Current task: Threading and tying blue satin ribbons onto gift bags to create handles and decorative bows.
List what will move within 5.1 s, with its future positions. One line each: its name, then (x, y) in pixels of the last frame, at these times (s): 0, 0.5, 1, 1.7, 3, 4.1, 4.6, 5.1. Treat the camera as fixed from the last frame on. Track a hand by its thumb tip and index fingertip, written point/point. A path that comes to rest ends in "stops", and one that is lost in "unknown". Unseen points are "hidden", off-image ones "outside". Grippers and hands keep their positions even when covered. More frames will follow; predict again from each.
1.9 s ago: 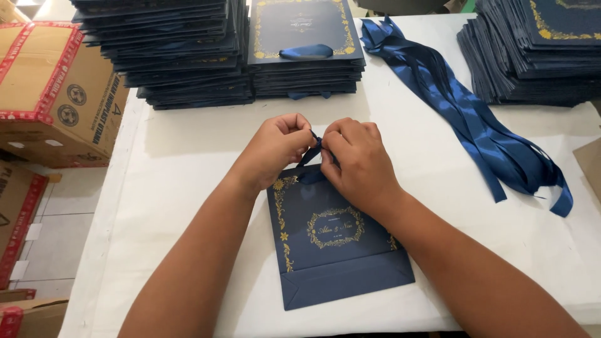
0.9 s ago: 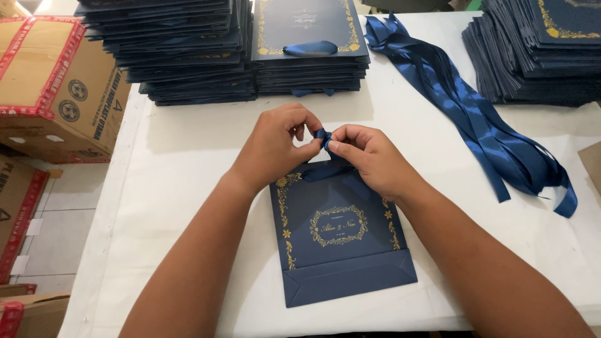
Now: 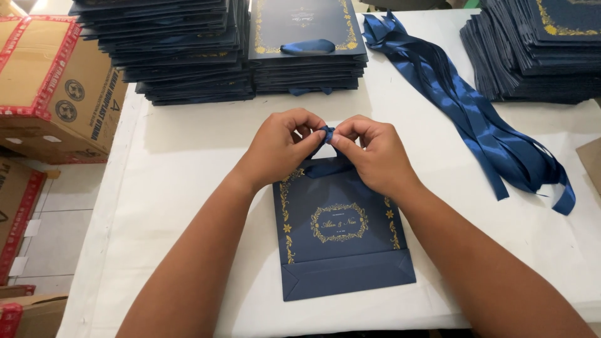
blue satin ribbon: (326, 139) (330, 138) (334, 142) (327, 145) (325, 148) (339, 135) stops
left hand: (322, 137)/(327, 133) (327, 137)/(331, 134) (335, 134)/(335, 131) (322, 141)/(327, 140) (328, 142)/(329, 140) (337, 145)/(344, 142) (334, 148)/(340, 148) (333, 147)/(339, 148)
right hand: (334, 139)/(329, 141) (332, 138)/(329, 124) (340, 134)/(338, 131) (330, 140)/(334, 133) (326, 140)/(330, 127) (336, 130)/(341, 125) (348, 128)/(350, 116) (354, 134)/(352, 129)

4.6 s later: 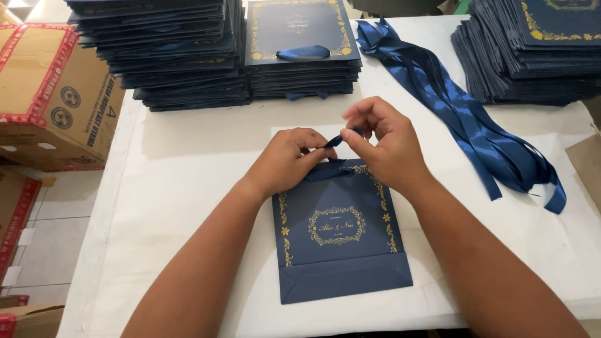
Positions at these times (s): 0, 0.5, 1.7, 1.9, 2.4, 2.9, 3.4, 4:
navy gift bag with gold border: (338, 228) (337, 228) (337, 228) (340, 227) (426, 279) (425, 310) (408, 290) (443, 270)
blue satin ribbon: (335, 142) (336, 143) (337, 155) (337, 131) (502, 260) (414, 305) (413, 295) (443, 298)
left hand: (330, 151)/(336, 151) (329, 151)/(335, 151) (339, 145)/(342, 147) (335, 144)/(333, 126) (334, 324)/(351, 318) outside (366, 331)/(360, 330) (357, 323)/(368, 328)
right hand: (343, 131)/(346, 119) (349, 138)/(347, 132) (346, 140)/(343, 137) (350, 115)/(351, 111) (558, 247)/outside outside/(460, 336) outside/(459, 303) (591, 218)/(517, 162)

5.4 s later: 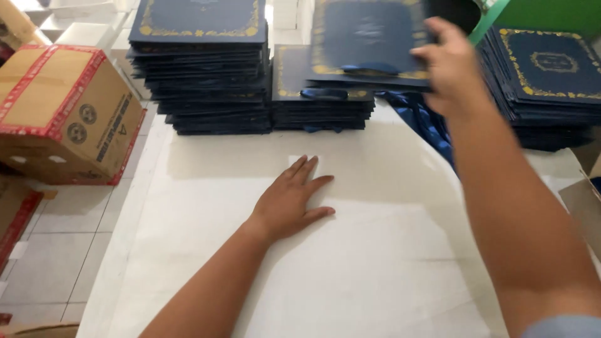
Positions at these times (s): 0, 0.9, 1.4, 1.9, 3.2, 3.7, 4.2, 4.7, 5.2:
navy gift bag with gold border: (368, 39) (313, 82) (314, 79) (318, 76) stops
blue satin ribbon: (369, 69) (308, 107) (321, 95) stops
navy gift bag with gold border: (553, 62) (553, 62) (553, 62) (553, 62) (343, 254) (347, 253) (344, 248) stops
blue satin ribbon: hidden hidden hidden hidden (452, 142) (416, 136) (378, 182) (389, 183) (405, 166)
left hand: (333, 211)/(331, 177) (329, 212)/(330, 179) (328, 211)/(329, 179) (329, 212)/(330, 181) (355, 277)/(373, 224) (361, 255)/(356, 169) (332, 199)/(327, 201) (329, 201)/(329, 195) (348, 207)/(343, 187)
right hand: (416, 52)/(427, 17) (282, 91)/(299, 58) (289, 70)/(302, 44) (488, 113)/(542, 66) (449, 141)/(446, 141) (425, 150)/(416, 158) (403, 171)/(413, 179) (426, 169)/(432, 182) (340, 206)/(340, 168)

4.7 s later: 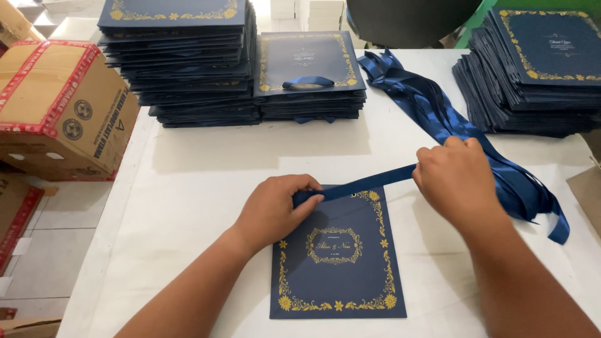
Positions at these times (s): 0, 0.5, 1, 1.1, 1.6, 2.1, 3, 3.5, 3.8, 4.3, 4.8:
blue satin ribbon: (385, 177) (401, 159) (400, 153) (401, 154) (403, 153) (403, 154) (401, 157) (403, 161) (401, 158) stops
left hand: (320, 197)/(320, 190) (339, 204)/(334, 182) (332, 193)/(333, 170) (329, 190)/(329, 167) (331, 192)/(332, 188) (327, 191)/(331, 188) (331, 203)/(335, 195) (324, 201)/(330, 194) (328, 197)/(331, 184) (325, 198)/(330, 194) (326, 194)/(327, 195)
right hand: (425, 162)/(432, 175) (330, 203)/(331, 162) (344, 190)/(334, 163) (341, 193)/(340, 168) (339, 192)/(338, 192) (337, 193)/(335, 189) (342, 197)/(340, 200) (337, 194)/(333, 196) (340, 190)/(336, 194) (337, 200)/(333, 185) (332, 194)/(329, 190)

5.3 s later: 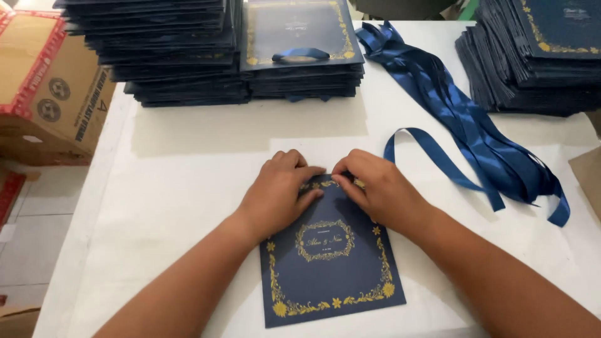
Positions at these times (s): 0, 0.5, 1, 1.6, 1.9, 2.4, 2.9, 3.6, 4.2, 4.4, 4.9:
navy gift bag with gold border: (325, 241) (318, 262) (327, 257) (328, 257) (327, 257) (331, 256) (331, 254) (331, 257) (336, 262) (354, 265) (355, 265)
blue satin ribbon: (402, 131) (386, 133) (381, 136) (379, 138) (380, 137) (381, 144) (397, 155) (333, 179) (252, 151) (267, 154) (336, 197)
left hand: (318, 191)/(319, 174) (298, 204)/(296, 198) (309, 194)/(307, 189) (309, 194)/(309, 189) (308, 193)/(310, 187) (291, 169)/(295, 157) (292, 186)/(302, 175) (327, 196)/(323, 178) (164, 101)/(181, 118) (171, 100)/(199, 111) (352, 204)/(347, 208)
right hand: (335, 175)/(335, 175) (320, 196)/(323, 195) (323, 191)/(327, 190) (322, 191)/(328, 192) (321, 193)/(327, 195) (317, 211)/(320, 177) (319, 207)/(313, 162) (317, 196)/(318, 190) (320, 206)/(321, 172) (358, 208)/(353, 174) (329, 202)/(322, 196)

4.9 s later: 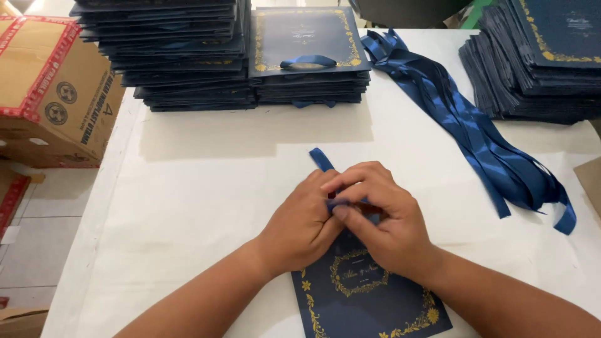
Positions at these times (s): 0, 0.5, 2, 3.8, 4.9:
navy gift bag with gold border: (361, 270) (361, 270) (361, 270) (368, 258) (369, 255)
blue satin ribbon: (343, 202) (358, 197) (360, 199) (422, 251) hidden
left hand: (359, 209)/(354, 213) (340, 191)/(335, 192) (325, 195)/(335, 192) (330, 213)/(313, 206) (315, 207)/(323, 191)
right hand: (336, 207)/(329, 201) (348, 197)/(353, 180) (338, 197)/(337, 190) (532, 337)/outside unknown

